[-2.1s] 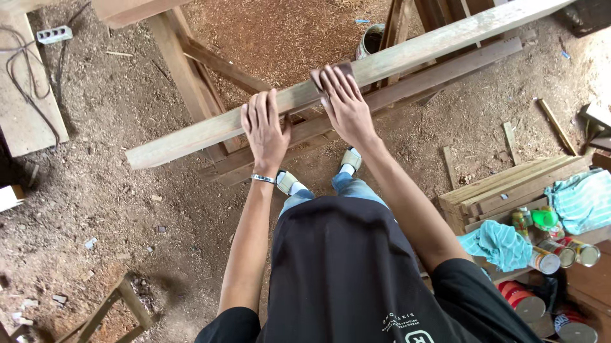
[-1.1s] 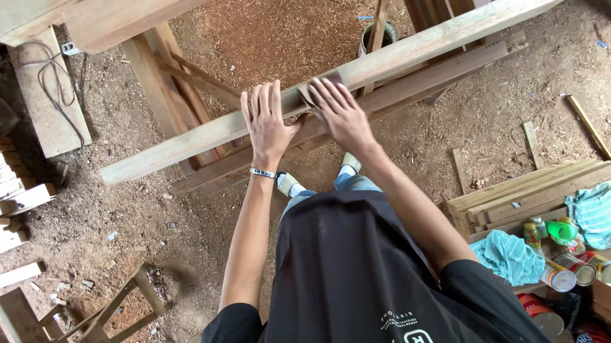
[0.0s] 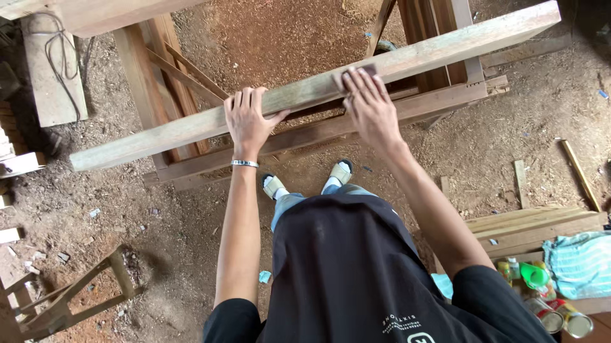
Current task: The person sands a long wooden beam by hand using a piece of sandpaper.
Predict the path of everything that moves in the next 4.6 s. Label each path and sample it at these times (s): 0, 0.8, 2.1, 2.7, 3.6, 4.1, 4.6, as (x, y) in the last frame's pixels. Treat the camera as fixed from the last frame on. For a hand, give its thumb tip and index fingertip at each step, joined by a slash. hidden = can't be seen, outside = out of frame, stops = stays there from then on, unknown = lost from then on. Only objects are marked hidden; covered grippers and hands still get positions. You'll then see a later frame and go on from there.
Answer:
dark brown folded sandpaper: (356, 77) (334, 74) (411, 43) (417, 40) (470, 21) (499, 14) (531, 7)
left hand: (290, 111)/(263, 90) (285, 105)/(259, 86) (368, 84)/(359, 56) (381, 73)/(362, 54) (389, 72)/(361, 56) (386, 75)/(356, 60) (384, 76)/(353, 60)
right hand: (343, 97)/(345, 71) (332, 92)/(335, 67) (396, 66)/(402, 40) (403, 65)/(409, 39) (450, 41)/(461, 15) (478, 31)/(486, 10) (508, 23)/(519, 3)

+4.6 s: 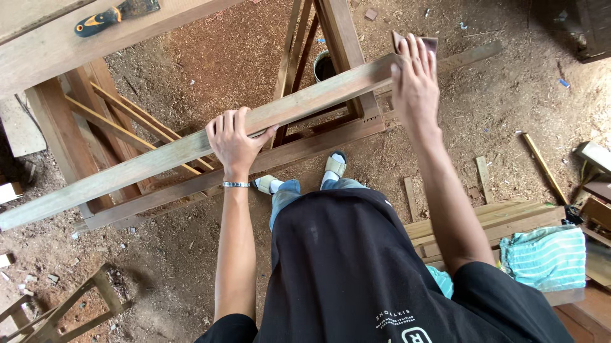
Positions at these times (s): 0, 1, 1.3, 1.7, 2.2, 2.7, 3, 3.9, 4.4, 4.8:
dark brown folded sandpaper: (414, 45) (412, 57) (372, 75) (351, 76) (351, 64) (366, 57) (389, 58) (380, 77) (372, 68) (382, 63)
left hand: (279, 125)/(246, 112) (350, 107)/(326, 78) (341, 104)/(322, 75) (322, 89)/(319, 70) (326, 97)/(315, 65) (319, 107)/(296, 83) (295, 107)/(283, 99) (277, 115)/(275, 113) (278, 107)/(273, 102) (282, 98)/(276, 93)
right hand: (394, 62)/(404, 40) (393, 77)/(404, 52) (365, 99)/(370, 72) (344, 97)/(351, 72) (341, 84)/(348, 57) (353, 81)/(358, 55) (370, 79)/(379, 54) (363, 100)/(369, 75) (356, 89)/(363, 64) (366, 83)/(374, 60)

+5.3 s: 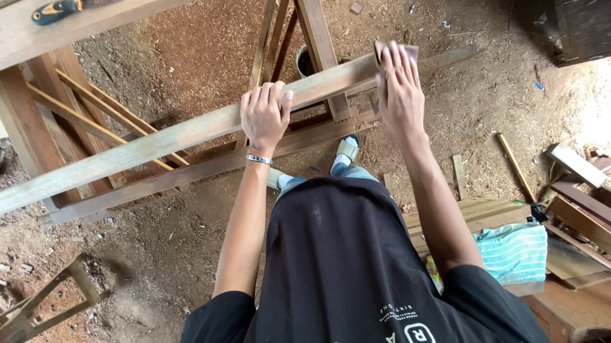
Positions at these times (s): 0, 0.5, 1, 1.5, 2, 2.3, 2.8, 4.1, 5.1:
dark brown folded sandpaper: (396, 53) (393, 46) (387, 54) (353, 65) (317, 79) (332, 81) (317, 83) (272, 115) (268, 108)
left hand: (289, 91)/(282, 86) (287, 90)/(280, 87) (286, 89)/(280, 88) (287, 90)/(281, 86) (283, 95)/(279, 86) (250, 97)/(254, 76) (225, 113)/(217, 106) (250, 127)/(216, 107) (278, 125)/(264, 102)
right hand: (379, 74)/(388, 52) (384, 68)/(394, 43) (363, 73)/(370, 47) (338, 88)/(338, 64) (311, 104)/(312, 76) (323, 107)/(321, 79) (308, 106)/(306, 80) (274, 137)/(263, 114) (288, 79)/(279, 74)

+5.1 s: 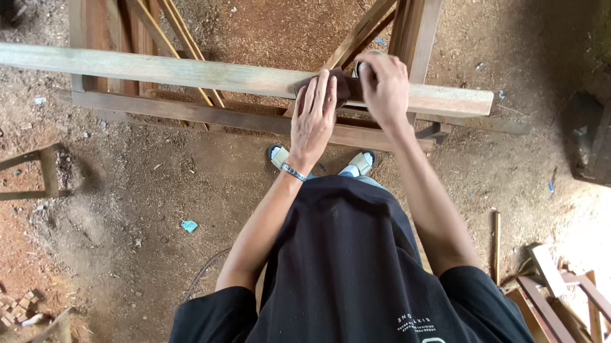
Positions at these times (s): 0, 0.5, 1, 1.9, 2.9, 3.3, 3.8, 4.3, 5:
dark brown folded sandpaper: (330, 86) (310, 81) (314, 84) (246, 76) (235, 84) (260, 92) (271, 82) (276, 72) (297, 93)
left hand: (329, 107)/(332, 78) (323, 101)/(324, 77) (325, 101)/(321, 83) (265, 87)/(256, 69) (253, 95)/(248, 76) (269, 102)/(266, 83) (282, 95)/(275, 75) (291, 85)/(282, 64) (302, 108)/(302, 85)
right hand: (364, 67)/(359, 59) (353, 75)/(359, 77) (354, 73)/(358, 75) (354, 71)/(355, 74) (353, 67)/(354, 71) (353, 66)/(355, 70) (338, 69)/(344, 65) (313, 99)/(330, 65) (331, 95)/(336, 71)

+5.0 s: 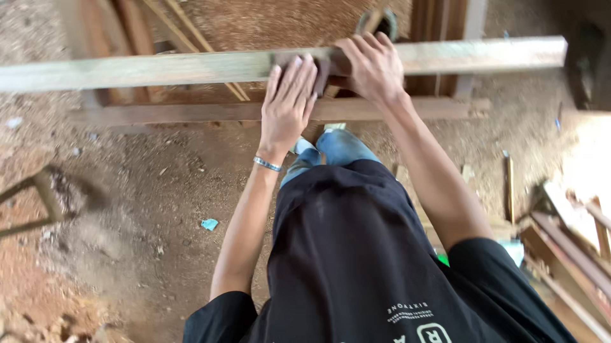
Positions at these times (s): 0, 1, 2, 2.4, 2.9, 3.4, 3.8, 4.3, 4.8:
dark brown folded sandpaper: (305, 71) (259, 65) (245, 55) (205, 59) (177, 65) (159, 73) (210, 80) (175, 84) (161, 75)
left hand: (311, 89)/(310, 62) (284, 84)/(263, 61) (269, 74)/(256, 48) (233, 75)/(215, 50) (207, 81)/(191, 56) (189, 84)/(170, 62) (222, 91)/(211, 66) (188, 99)/(176, 74) (181, 94)/(163, 67)
right hand: (338, 70)/(343, 43) (340, 90)/(349, 57) (315, 43)/(318, 43) (299, 33)/(316, 48) (300, 34)/(314, 45) (297, 36)/(314, 49) (294, 36)/(310, 47) (295, 34)/(308, 45) (344, 19)/(334, 21)

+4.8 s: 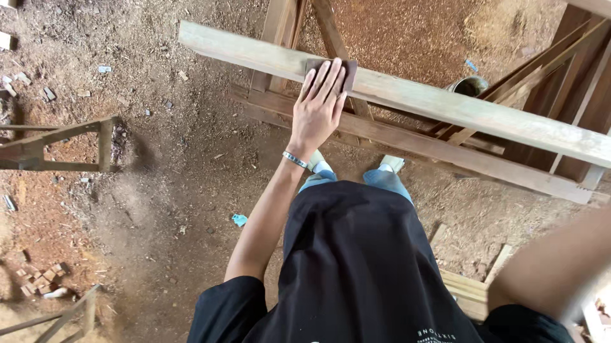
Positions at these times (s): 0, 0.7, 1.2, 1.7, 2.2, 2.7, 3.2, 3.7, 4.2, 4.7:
dark brown folded sandpaper: (334, 73) (340, 87) (352, 92) (344, 82) (365, 79) (343, 79) (329, 78) (284, 63) (254, 61) (225, 59)
left hand: (341, 93)/(339, 68) (347, 105)/(350, 81) (360, 109)/(364, 85) (352, 101)/(354, 78) (373, 100)/(375, 75) (350, 96)/(354, 78) (344, 98)/(339, 77) (302, 79)/(293, 56) (274, 77)/(264, 52) (250, 71)/(242, 48)
right hand: (516, 77)/(504, 75) (494, 114)/(484, 114) (491, 99)/(482, 102) (486, 102)/(477, 106) (469, 111)/(460, 115) (451, 97)/(449, 104) (434, 83)/(433, 90) (430, 76)/(429, 88) stops

